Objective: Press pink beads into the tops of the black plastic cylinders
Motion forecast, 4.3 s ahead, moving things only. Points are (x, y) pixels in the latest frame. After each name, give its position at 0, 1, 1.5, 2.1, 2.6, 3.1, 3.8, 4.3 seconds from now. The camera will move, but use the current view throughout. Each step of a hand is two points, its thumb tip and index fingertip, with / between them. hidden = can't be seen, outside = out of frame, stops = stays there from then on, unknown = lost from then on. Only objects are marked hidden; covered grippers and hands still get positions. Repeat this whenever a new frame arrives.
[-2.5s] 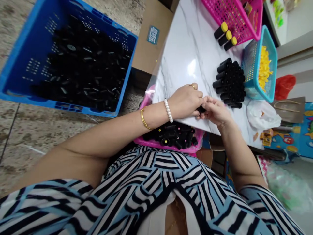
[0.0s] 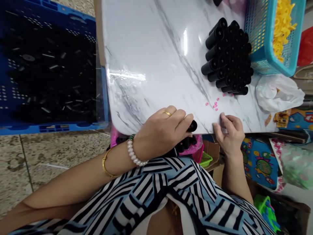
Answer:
black plastic cylinder: hidden hidden (165, 117) (103, 100) (144, 106) hidden hidden hidden
black plastic cylinder: (192, 126) (186, 119) (177, 107) (89, 63) (156, 95) (188, 122) (189, 123) (189, 120)
small pink bead: hidden (192, 128) (192, 128) (192, 128) (193, 125) (195, 121) (193, 120) (192, 119)
left hand: (192, 131)/(191, 117) (186, 123)/(185, 111) (182, 114)/(182, 100) (88, 61)/(110, 62) (164, 108)/(160, 92) (189, 124)/(188, 117) (189, 124)/(185, 122) (187, 122)/(185, 118)
right hand: (215, 126)/(221, 115) (212, 126)/(215, 115) (202, 128)/(201, 122) (189, 121)/(185, 116) (160, 136)/(155, 123) (197, 124)/(197, 121) (185, 116)/(195, 119) (190, 116)/(193, 113)

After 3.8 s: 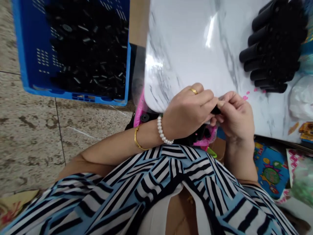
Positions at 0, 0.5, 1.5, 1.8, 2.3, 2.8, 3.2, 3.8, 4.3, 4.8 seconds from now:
black plastic cylinder: (216, 110) (217, 106) (218, 110) (216, 108) (202, 125) hidden hidden hidden hidden hidden
black plastic cylinder: hidden hidden hidden hidden hidden hidden (252, 58) (214, 111) (215, 112) (214, 114)
small pink bead: hidden hidden hidden hidden hidden hidden hidden (225, 115) (220, 111) hidden
left hand: (217, 110)/(211, 108) (215, 108)/(212, 104) (213, 107)/(211, 107) (210, 107)/(210, 107) (200, 126)/(204, 119) (220, 129)/(243, 111) (273, 49)/(245, 41) (213, 116)/(215, 107) (216, 115)/(211, 109) (215, 116)/(211, 109)
right hand: (215, 101)/(223, 107) (221, 102)/(222, 100) (214, 105)/(222, 103) (228, 106)/(220, 102) (203, 126)/(210, 118) (236, 103)/(239, 94) (212, 129)/(222, 116) (227, 117)/(226, 116) (220, 115)/(221, 114) (218, 108)/(222, 109)

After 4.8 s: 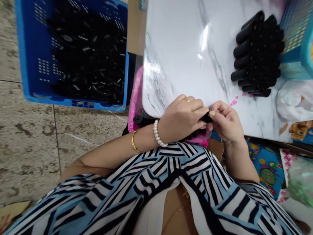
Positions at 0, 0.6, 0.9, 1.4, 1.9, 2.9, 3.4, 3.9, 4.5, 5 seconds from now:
pink basket with plastic liner: (164, 127) (164, 127) (164, 127) (164, 127) (177, 128) (168, 124) (167, 129) (167, 131) (170, 132) (167, 131)
left hand: (207, 119)/(204, 113) (208, 119)/(203, 112) (207, 121)/(203, 114) (181, 138)/(192, 127) (181, 132)/(184, 123) (139, 117)/(133, 107) (132, 118)/(121, 102) (145, 122)/(136, 99) (142, 127)/(145, 122) (230, 96)/(236, 78)
right hand: (209, 112)/(213, 113) (208, 110)/(214, 111) (210, 114)/(213, 111) (210, 141)/(208, 138) (206, 131)/(210, 124) (168, 136)/(179, 115) (188, 127)/(192, 113) (196, 129)/(196, 124) (202, 134)/(200, 130) (233, 131)/(234, 131)

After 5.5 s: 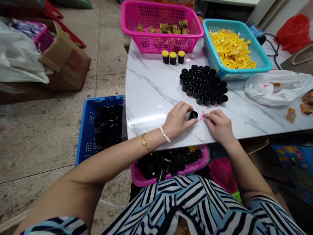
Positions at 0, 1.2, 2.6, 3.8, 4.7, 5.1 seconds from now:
black plastic cylinder: (193, 116) (192, 118) (194, 121) (193, 123) (199, 112) (182, 123)
left hand: (196, 118)/(194, 111) (195, 124)/(194, 115) (197, 128)/(195, 122) (197, 129)/(196, 123) (201, 118)/(194, 113) (183, 128)/(183, 117)
right hand: (206, 119)/(204, 116) (210, 116)/(214, 112) (201, 119)/(205, 117) (194, 122)/(198, 120) (209, 119)/(210, 118) (208, 120)/(204, 120)

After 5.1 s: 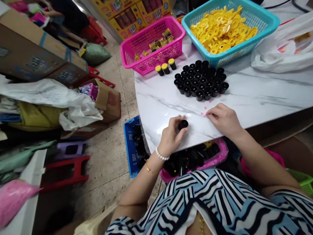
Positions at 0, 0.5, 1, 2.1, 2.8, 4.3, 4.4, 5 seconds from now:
black plastic cylinder: (183, 125) (178, 138) (181, 142) (181, 141) (179, 141) hidden hidden hidden
left hand: (186, 129)/(183, 119) (182, 142)/(177, 133) (185, 144)/(181, 136) (183, 144)/(178, 137) (181, 143)/(177, 136) (182, 163)/(184, 159) (182, 168)/(185, 161) (193, 100)/(196, 90)
right hand: (210, 114)/(207, 115) (205, 145)/(204, 142) (182, 141)/(181, 142) (184, 145)/(177, 142) (181, 141)/(182, 140) (182, 162)/(185, 159) (186, 163)/(187, 161) (208, 124)/(205, 118)

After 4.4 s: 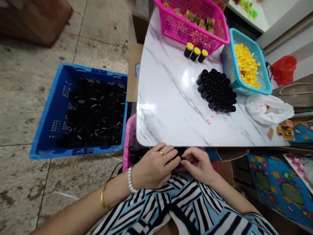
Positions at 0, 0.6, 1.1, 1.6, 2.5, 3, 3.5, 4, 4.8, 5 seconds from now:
black plastic cylinder: hidden hidden (217, 108) (194, 126) (199, 129) (196, 129) (196, 132) (197, 130) hidden hidden
small pink bead: hidden (209, 123) (207, 125) (204, 128) (200, 128) (198, 128) hidden hidden hidden hidden
left hand: (172, 168)/(179, 161) (210, 105)/(217, 99) (214, 109)/(216, 104) (195, 133)/(197, 119) (196, 129)/(195, 128) (196, 133)/(195, 130) (194, 133)/(193, 132) (194, 134)/(193, 131) (195, 153)/(194, 141) (210, 103)/(209, 80)
right hand: (183, 164)/(184, 162) (211, 133)/(210, 127) (211, 127)/(211, 122) (206, 128)/(206, 129) (196, 122)/(203, 125) (198, 126)/(200, 126) (193, 128)/(198, 125) (195, 129)/(198, 125) (202, 150)/(203, 153) (222, 135)/(222, 135)

